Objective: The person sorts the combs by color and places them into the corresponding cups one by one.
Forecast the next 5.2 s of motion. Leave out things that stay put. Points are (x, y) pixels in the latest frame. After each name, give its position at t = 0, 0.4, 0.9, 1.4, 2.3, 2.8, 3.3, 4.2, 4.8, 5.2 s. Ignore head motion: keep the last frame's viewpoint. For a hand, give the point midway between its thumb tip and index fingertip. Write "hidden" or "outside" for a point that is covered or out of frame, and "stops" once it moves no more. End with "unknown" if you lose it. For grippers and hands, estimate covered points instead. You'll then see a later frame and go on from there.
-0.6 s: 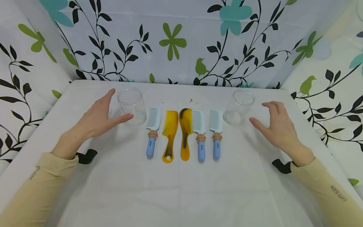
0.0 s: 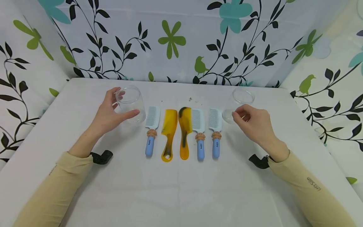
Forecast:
light blue comb with bear handle: (216, 132) (216, 132) (216, 131) (215, 131) (216, 131) (217, 132) (217, 131) (207, 115) (184, 113) (180, 112)
right hand: (232, 114) (222, 120) (216, 123) (214, 122) (215, 123) (216, 122) (217, 121) (207, 98) (188, 96) (184, 94)

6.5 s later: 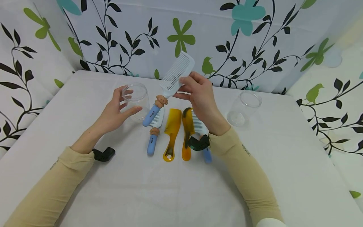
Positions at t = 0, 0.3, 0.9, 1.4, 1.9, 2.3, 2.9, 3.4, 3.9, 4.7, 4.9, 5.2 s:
light blue comb with bear handle: (167, 92) (163, 80) (163, 76) (156, 80) (152, 82) (149, 83) (134, 92) stops
right hand: (177, 77) (176, 69) (175, 68) (167, 72) (163, 74) (160, 75) (158, 76) (160, 78) (163, 82) (175, 89) (178, 90) (184, 94)

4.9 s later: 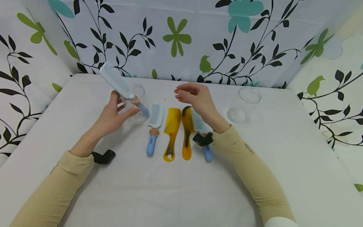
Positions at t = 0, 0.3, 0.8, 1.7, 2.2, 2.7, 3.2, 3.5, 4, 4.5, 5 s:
right hand: (175, 90) (181, 93) (193, 98) (199, 111) (201, 113) (198, 117) (196, 118) (195, 119) (196, 119) (197, 118) (199, 115)

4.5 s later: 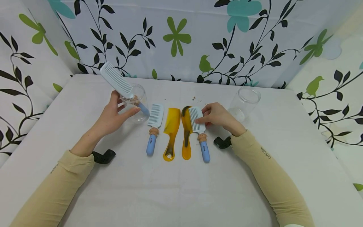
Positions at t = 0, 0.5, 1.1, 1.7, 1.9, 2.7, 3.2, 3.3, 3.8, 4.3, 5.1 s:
light blue comb with bear handle: (201, 132) (203, 130) (204, 129) (204, 127) (204, 126) (204, 124) (203, 120) (202, 119) (201, 117) (198, 114) (185, 107)
right hand: (196, 118) (198, 114) (199, 110) (199, 109) (199, 108) (201, 105) (201, 101) (201, 100) (201, 97) (199, 95) (188, 88)

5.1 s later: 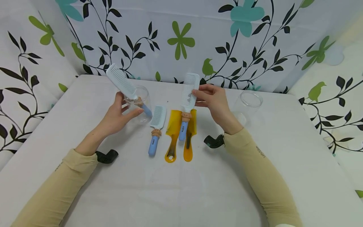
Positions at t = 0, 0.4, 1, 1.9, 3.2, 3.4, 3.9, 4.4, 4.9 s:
light blue comb with bear handle: (188, 108) (180, 104) (171, 97) (159, 84) (151, 77) (147, 82) (139, 87) (135, 97) (136, 103)
right hand: (191, 90) (183, 86) (176, 79) (167, 67) (159, 63) (153, 67) (141, 72) (132, 81) (131, 89)

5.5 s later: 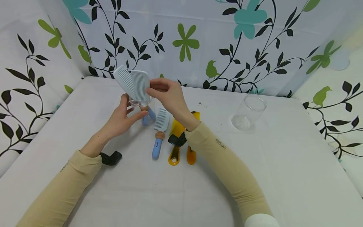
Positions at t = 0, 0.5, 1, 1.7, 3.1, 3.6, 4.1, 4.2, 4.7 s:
right hand: (145, 87) (153, 88) (164, 89) (172, 91) (169, 104) (169, 109) stops

